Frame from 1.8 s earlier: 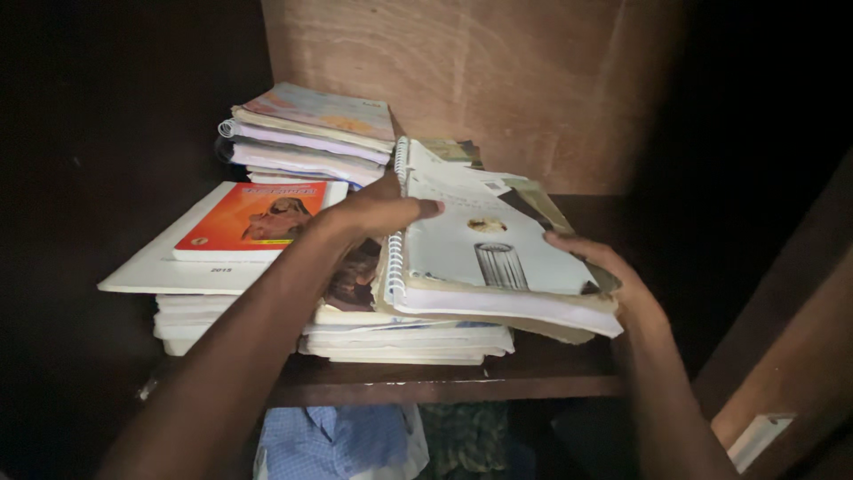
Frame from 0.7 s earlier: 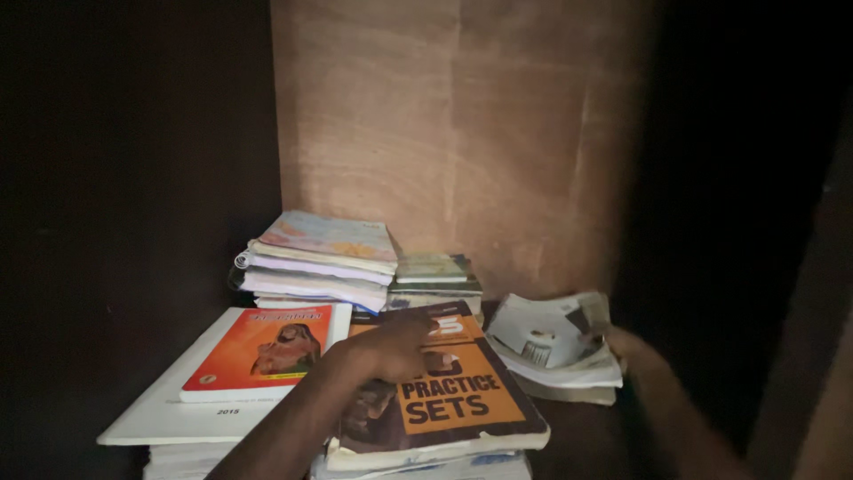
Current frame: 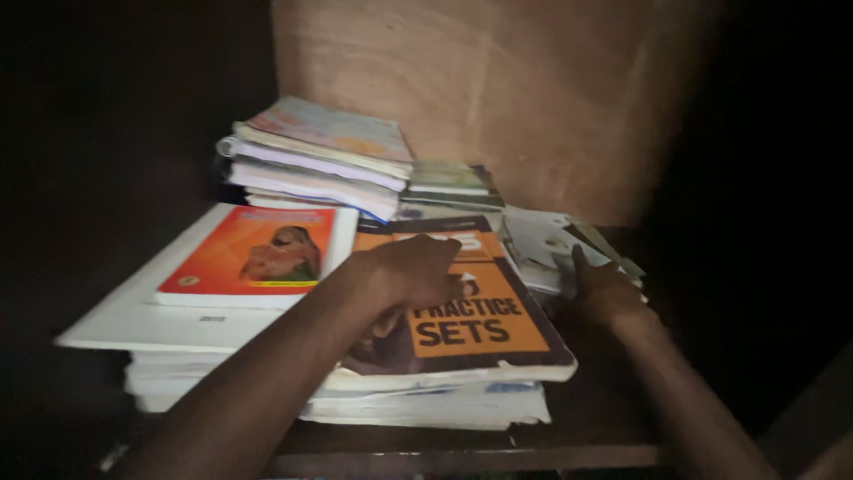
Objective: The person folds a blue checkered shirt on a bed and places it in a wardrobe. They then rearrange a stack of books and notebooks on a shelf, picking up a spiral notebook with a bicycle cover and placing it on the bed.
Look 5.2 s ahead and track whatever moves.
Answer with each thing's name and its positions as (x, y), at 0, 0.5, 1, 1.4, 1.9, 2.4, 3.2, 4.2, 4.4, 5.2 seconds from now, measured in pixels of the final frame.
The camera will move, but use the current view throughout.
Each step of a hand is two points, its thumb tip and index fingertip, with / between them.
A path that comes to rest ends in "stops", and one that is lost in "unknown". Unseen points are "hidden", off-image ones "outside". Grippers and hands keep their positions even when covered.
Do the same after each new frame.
worn white spiral notebook bundle with torn cover: (560, 253) (619, 264) (638, 274) (605, 268) stops
stack of notebooks with blue floral cover: (327, 144) (327, 144) (327, 144) (327, 144) (327, 144) (386, 169) (426, 178) (491, 211) (501, 201) (464, 122)
left hand: (467, 290)/(448, 265) (613, 330)/(605, 318) (616, 349)/(609, 331) (575, 261)/(569, 236) (316, 151)/(296, 152) (341, 152)/(299, 152) (396, 174)/(385, 176) (457, 215)/(443, 216) (457, 206)/(395, 175) (401, 143)/(336, 94)
right hand: (573, 303)/(579, 250) (620, 315)/(633, 290) (621, 326)/(626, 322) (578, 252)/(582, 240) (454, 175)/(449, 204) (442, 181)/(438, 208) (492, 183)/(481, 196) (564, 207)/(542, 224) (559, 207)/(546, 214) (521, 143)/(505, 152)

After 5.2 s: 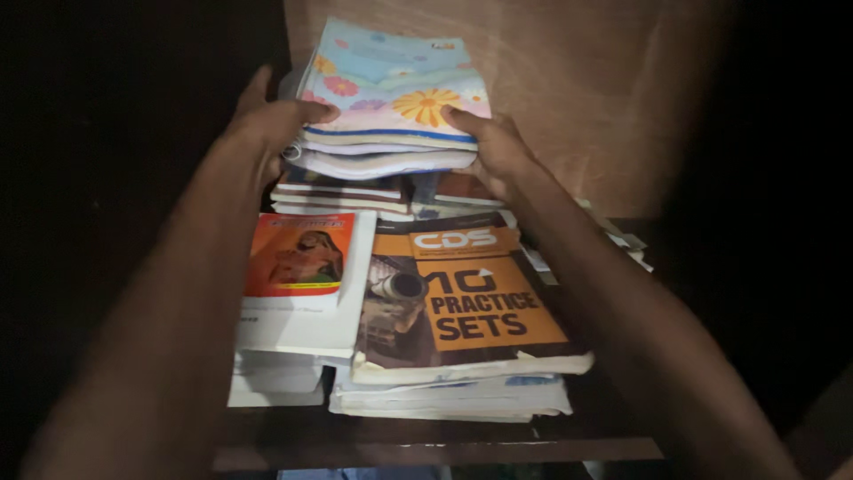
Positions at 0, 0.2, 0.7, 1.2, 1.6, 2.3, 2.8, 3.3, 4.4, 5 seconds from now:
stack of notebooks with blue floral cover: (391, 96) (375, 155) (351, 138) (357, 140) (357, 142) (357, 144) (340, 150) (340, 150) (340, 150) (364, 164)
small green and yellow books: hidden (504, 172) (499, 180) (523, 183) (550, 211) (524, 211) (550, 217) (532, 214) (544, 198) (546, 209)
left hand: (329, 121)/(259, 76) (339, 153)/(298, 96) (364, 219)/(343, 151) (379, 225)/(358, 145) (380, 226)/(358, 150) (391, 227)/(364, 147) (513, 218)/(516, 188) (529, 263)/(525, 250) (514, 191)/(516, 184) (351, 161)/(320, 162)
right hand: (446, 114)/(435, 124) (421, 146)/(429, 175) (512, 229)/(527, 186) (547, 214)/(549, 197) (571, 245)/(566, 231) (525, 230)/(528, 224) (514, 267)/(504, 248) (536, 273)/(561, 258) (527, 203)/(536, 201) (428, 176)/(429, 188)

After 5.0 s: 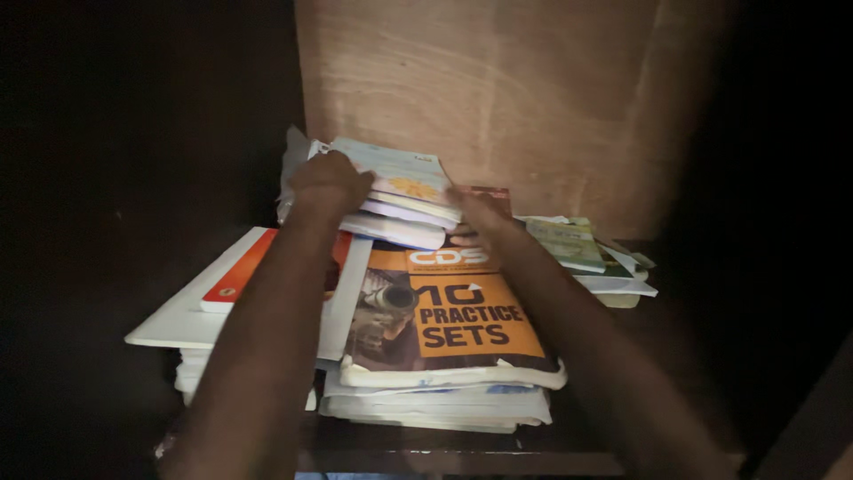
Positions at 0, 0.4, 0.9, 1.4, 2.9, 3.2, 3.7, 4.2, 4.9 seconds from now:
stack of notebooks with blue floral cover: (386, 180) (446, 182) (463, 173) (477, 205) (523, 148) (526, 155) (535, 166) (532, 158) (509, 148)
left hand: (374, 176)/(343, 177) (419, 159)/(397, 152) (425, 171)/(396, 167) (451, 195)/(408, 184) (458, 135)/(443, 102) (461, 144)/(451, 109) (469, 138)/(456, 116) (466, 164)/(448, 141) (453, 173)/(437, 144)
right hand: (447, 191)/(447, 203) (499, 192)/(488, 194) (510, 196)/(505, 192) (521, 204)/(508, 219) (547, 213)/(554, 187) (552, 205)/(548, 201) (565, 188)/(568, 166) (563, 173)/(568, 154) (556, 177)/(558, 161)

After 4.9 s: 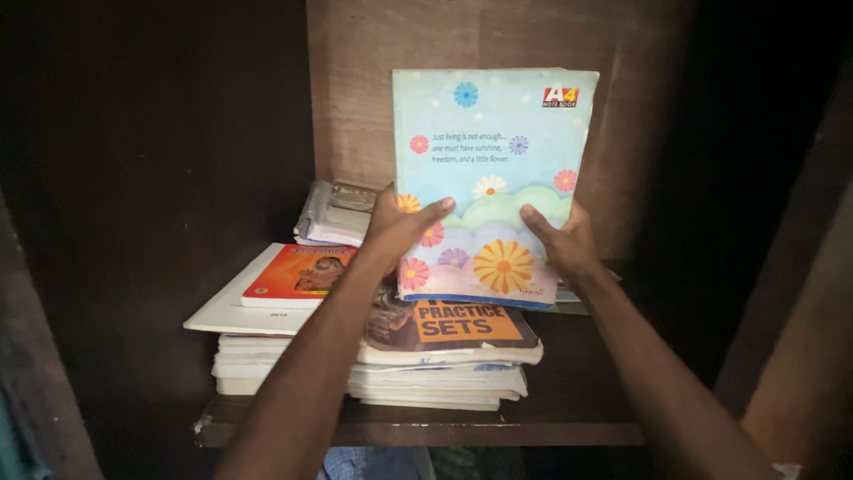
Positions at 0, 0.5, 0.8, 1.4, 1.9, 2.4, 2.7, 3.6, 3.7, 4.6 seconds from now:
stack of notebooks with blue floral cover: (488, 187) (496, 192) (486, 196) (489, 181) (494, 186) (496, 182) (495, 165) (466, 255) (468, 255) (472, 210)
left hand: (450, 205)/(439, 186) (443, 227)/(431, 203) (434, 215)/(393, 154) (447, 236)/(424, 151) (450, 245)/(429, 158) (449, 243)/(429, 154) (458, 220)/(433, 137) (435, 256)/(409, 208) (436, 252)/(414, 210) (433, 224)/(420, 220)
right hand: (525, 210)/(527, 200) (525, 224)/(592, 173) (517, 223)/(562, 171) (499, 260)/(557, 190) (502, 266)/(561, 198) (505, 258)/(561, 190) (518, 226)/(568, 158) (492, 272)/(512, 249) (493, 275)/(511, 264) (513, 240)/(529, 210)

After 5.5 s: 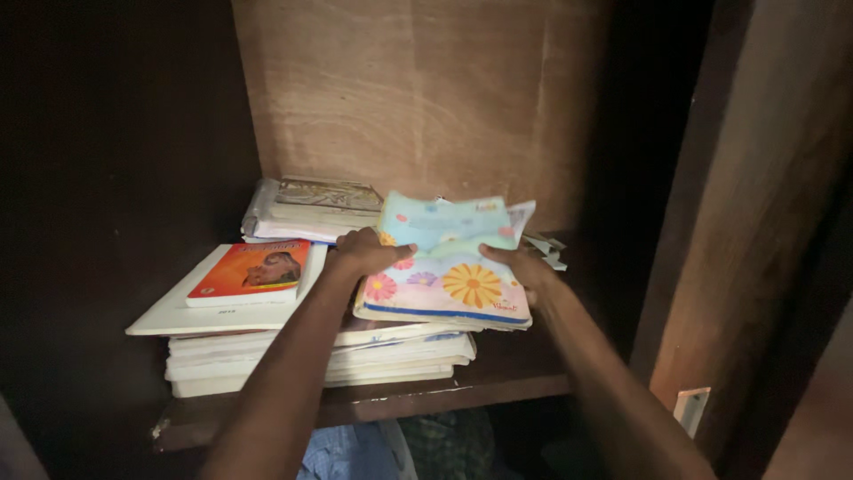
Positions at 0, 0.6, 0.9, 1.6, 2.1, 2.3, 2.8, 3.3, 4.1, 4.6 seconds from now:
stack of notebooks with blue floral cover: (446, 261) (460, 257) (459, 273) (464, 171) (430, 169) (439, 199) (448, 237) (452, 220) (505, 168) (504, 168)
left hand: (414, 251)/(387, 248) (405, 214)/(405, 228) (413, 249)/(402, 245) (418, 226)/(402, 213) (396, 200)/(387, 213) (404, 214)/(392, 224) (416, 240)/(404, 247) (420, 237)/(403, 214) (476, 195)/(457, 159) (479, 190)/(462, 161)
right hand: (481, 249)/(475, 244) (501, 238)/(492, 238) (493, 250)/(494, 248) (496, 209)/(493, 205) (507, 192)/(482, 196) (515, 220)/(484, 222) (504, 247)/(487, 247) (507, 238)/(496, 215) (557, 190)/(557, 169) (551, 185)/(551, 177)

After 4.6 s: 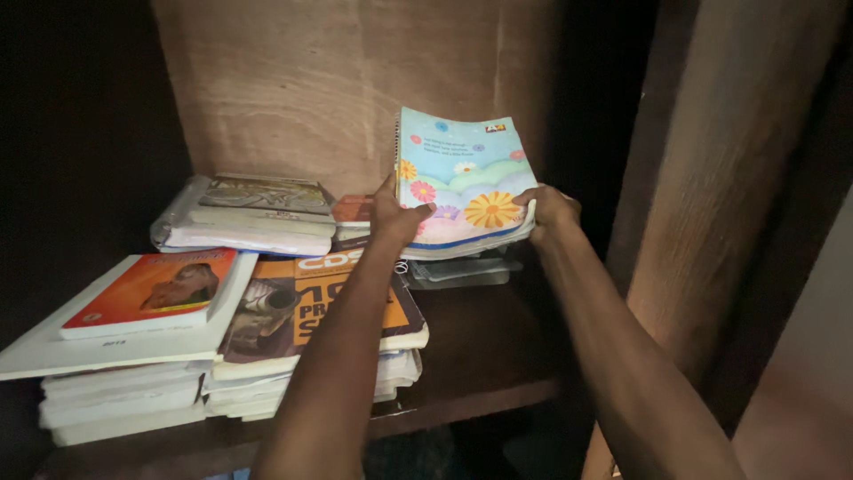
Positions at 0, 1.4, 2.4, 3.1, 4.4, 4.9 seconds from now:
stack of notebooks with blue floral cover: (462, 180) (460, 211) (459, 239) (465, 250) (487, 257) (487, 257)
left hand: (433, 208)/(411, 172) (435, 224)/(413, 191) (444, 291)/(429, 256) (453, 253)/(448, 220) (394, 272)/(387, 269) (281, 281)/(272, 276)
right hand: (519, 199)/(519, 187) (509, 216)/(515, 216) (543, 233)/(526, 235) (462, 230)/(477, 207) (403, 269)/(399, 263) (317, 280)/(342, 272)

